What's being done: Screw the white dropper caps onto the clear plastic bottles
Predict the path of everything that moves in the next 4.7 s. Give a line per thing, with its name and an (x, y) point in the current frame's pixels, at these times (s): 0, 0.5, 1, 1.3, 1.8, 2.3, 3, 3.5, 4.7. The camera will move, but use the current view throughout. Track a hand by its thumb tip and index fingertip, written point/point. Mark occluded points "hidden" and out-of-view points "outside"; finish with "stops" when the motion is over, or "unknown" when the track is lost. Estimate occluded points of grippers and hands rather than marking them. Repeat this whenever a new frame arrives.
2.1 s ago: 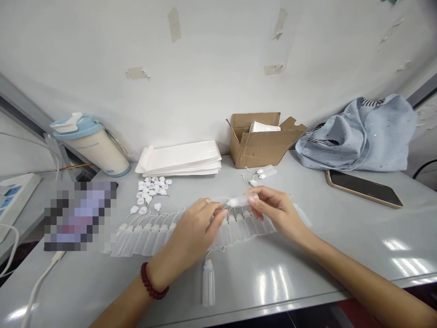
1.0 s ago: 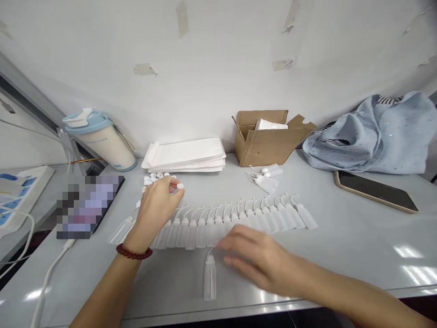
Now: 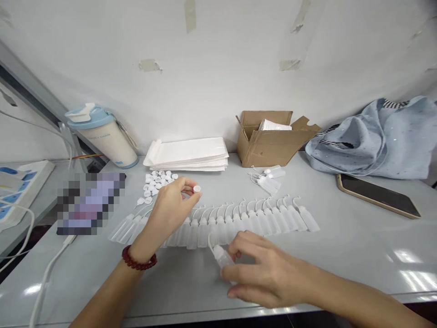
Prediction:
clear plastic bottle: (225, 261) (245, 208) (244, 213) (244, 212) (244, 212) (243, 212) (244, 210) (244, 212) (245, 194)
white dropper cap: (197, 189) (221, 207) (229, 209) (229, 210) (231, 212) (231, 211) (231, 210) (233, 213) (234, 192)
left hand: (200, 191)/(197, 189) (228, 209)/(228, 206) (234, 212)/(242, 209) (235, 213)/(243, 213) (234, 215)/(242, 215) (233, 214)/(237, 221) (235, 213)/(235, 227) (235, 210)/(229, 229) (238, 195)/(235, 195)
right hand: (232, 294)/(224, 279) (251, 217)/(246, 214) (250, 209)/(244, 211) (249, 211)/(242, 210) (250, 205)/(244, 216) (250, 205)/(243, 212) (253, 203)/(245, 212) (251, 201)/(244, 210) (248, 180)/(254, 195)

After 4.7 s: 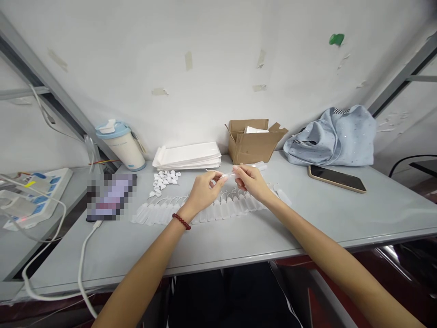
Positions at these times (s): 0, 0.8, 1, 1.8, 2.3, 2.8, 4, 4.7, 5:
clear plastic bottle: (232, 176) (231, 175) (233, 176) (244, 167) (256, 166) (256, 166) (256, 166) hidden hidden
white dropper cap: (225, 177) (224, 178) (227, 179) (234, 168) (248, 166) hidden hidden hidden hidden
clear plastic bottle: (285, 198) (285, 198) (285, 198) (285, 198) (285, 198) (285, 198) (278, 172) (227, 184) (228, 180)
white dropper cap: hidden hidden hidden hidden hidden (185, 176) (205, 174) (221, 174) (221, 173)
left hand: (227, 177)/(226, 180) (225, 173)/(225, 190) (227, 176)/(225, 192) (210, 177)/(212, 179) (171, 183)/(177, 182) (186, 179)/(188, 175) (207, 177)/(210, 171) (222, 173)/(221, 171) (223, 173)/(222, 171)
right hand: (233, 165)/(239, 178) (228, 175)/(228, 180) (229, 174)/(233, 181) (238, 167)/(239, 168) (255, 167)/(252, 163) (271, 174)/(272, 174) (269, 172)/(273, 175) (225, 186)/(222, 184) (225, 182)/(221, 180)

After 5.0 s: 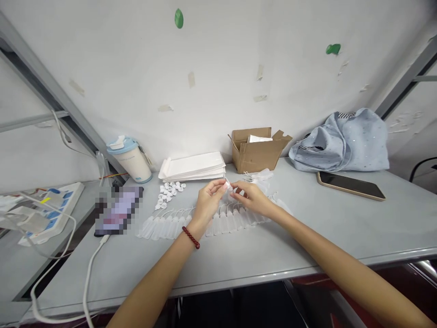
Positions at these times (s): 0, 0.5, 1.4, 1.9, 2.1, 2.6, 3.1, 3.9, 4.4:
clear plastic bottle: (234, 191) (234, 191) (235, 193) (236, 195) (236, 196) (237, 196) (240, 196) stops
white dropper cap: (227, 184) (227, 183) (227, 186) (229, 187) (228, 188) (228, 190) (231, 191) stops
left hand: (229, 184)/(227, 182) (229, 184)/(227, 182) (229, 185)/(228, 185) (231, 186)/(228, 185) (230, 186)/(227, 186) (231, 191)/(229, 181) (233, 189)/(231, 192) (234, 188)/(231, 192) (236, 191)/(236, 194)
right hand: (231, 193)/(227, 191) (231, 191)/(228, 193) (234, 188)/(235, 186) (235, 188)/(237, 186) (234, 188)/(236, 188) (233, 190)/(231, 199) (234, 187)/(237, 200) stops

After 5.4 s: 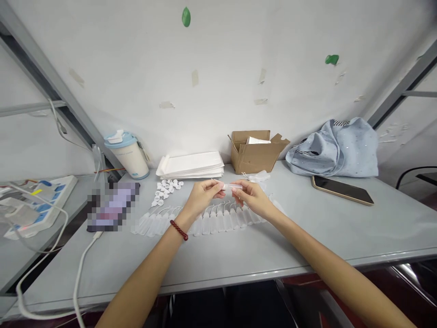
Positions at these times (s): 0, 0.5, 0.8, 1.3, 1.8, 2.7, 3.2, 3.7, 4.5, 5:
clear plastic bottle: (233, 188) (235, 189) (235, 188) (237, 188) (240, 192) (241, 187) (242, 182) (238, 194) stops
white dropper cap: (223, 187) (226, 190) (228, 189) (230, 190) (233, 193) (237, 188) (233, 182) (233, 189) stops
left hand: (227, 184)/(226, 190) (229, 185)/(225, 199) (231, 191)/(225, 205) (232, 190)/(229, 204) (236, 198)/(226, 207) (235, 193)/(231, 204) (184, 176)/(187, 177) (176, 188)/(180, 185) (186, 187)/(185, 189) (222, 185)/(216, 186)
right hand: (231, 188)/(228, 189) (233, 187)/(228, 190) (235, 188)/(232, 191) (236, 185)/(237, 193) (235, 183)/(247, 193) (238, 178)/(240, 188) (240, 183)/(237, 180) (254, 181)/(249, 180) (281, 205)/(282, 203) (281, 207)/(282, 205)

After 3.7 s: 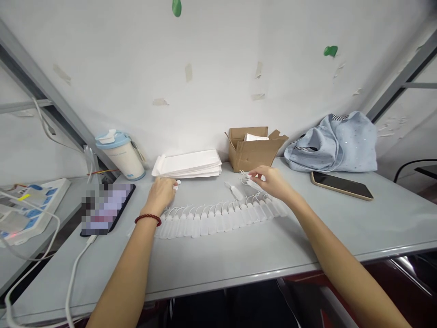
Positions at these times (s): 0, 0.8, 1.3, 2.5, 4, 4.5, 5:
clear plastic bottle: (281, 209) (281, 209) (282, 209) (236, 196) (237, 195) (235, 193) (237, 190)
white dropper cap: hidden hidden (215, 185) (227, 195) (229, 192) stops
left hand: (173, 189)/(177, 186) (183, 189)/(182, 190) (220, 186)/(213, 187) (230, 197)/(227, 203) (231, 193)/(231, 200) (227, 187)/(223, 203) (230, 191)/(231, 201)
right hand: (252, 180)/(248, 180) (281, 204)/(282, 202) (281, 206)/(282, 204) (234, 195)/(226, 195) (232, 188)/(234, 191) (230, 193)/(230, 191) (236, 186)/(236, 192)

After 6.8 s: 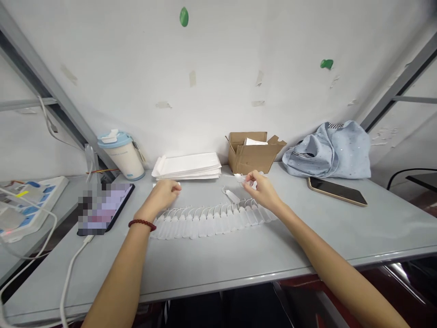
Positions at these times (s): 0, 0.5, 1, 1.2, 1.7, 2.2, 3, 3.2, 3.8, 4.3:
clear plastic bottle: (248, 180) (240, 189) (239, 189) (239, 189) (239, 189) (239, 189) (239, 189) hidden hidden hidden
white dropper cap: (240, 179) (232, 187) (232, 186) (232, 186) (232, 186) (232, 186) (232, 186) (232, 186) hidden hidden
clear plastic bottle: hidden hidden hidden hidden (271, 211) (271, 211) (276, 175) (252, 180) (235, 199) (233, 198)
white dropper cap: hidden hidden hidden hidden (174, 188) (204, 192) (216, 196) (223, 195) (223, 193) (226, 197)
left hand: (178, 189)/(183, 191) (161, 196)/(166, 195) (167, 197)/(171, 198) (170, 196)/(174, 197) (172, 189)/(176, 185) (203, 194)/(206, 191) (217, 198)/(221, 196) (225, 198)/(224, 196) (228, 196)/(226, 192) (231, 199)/(229, 200)
right hand: (245, 183)/(247, 183) (241, 190)/(238, 192) (236, 197)/(231, 192) (238, 195)/(234, 191) (250, 187)/(247, 190) (269, 199)/(274, 203) (272, 178)/(271, 178) (252, 179)/(249, 179) (233, 199)/(224, 204) (234, 192)/(228, 197)

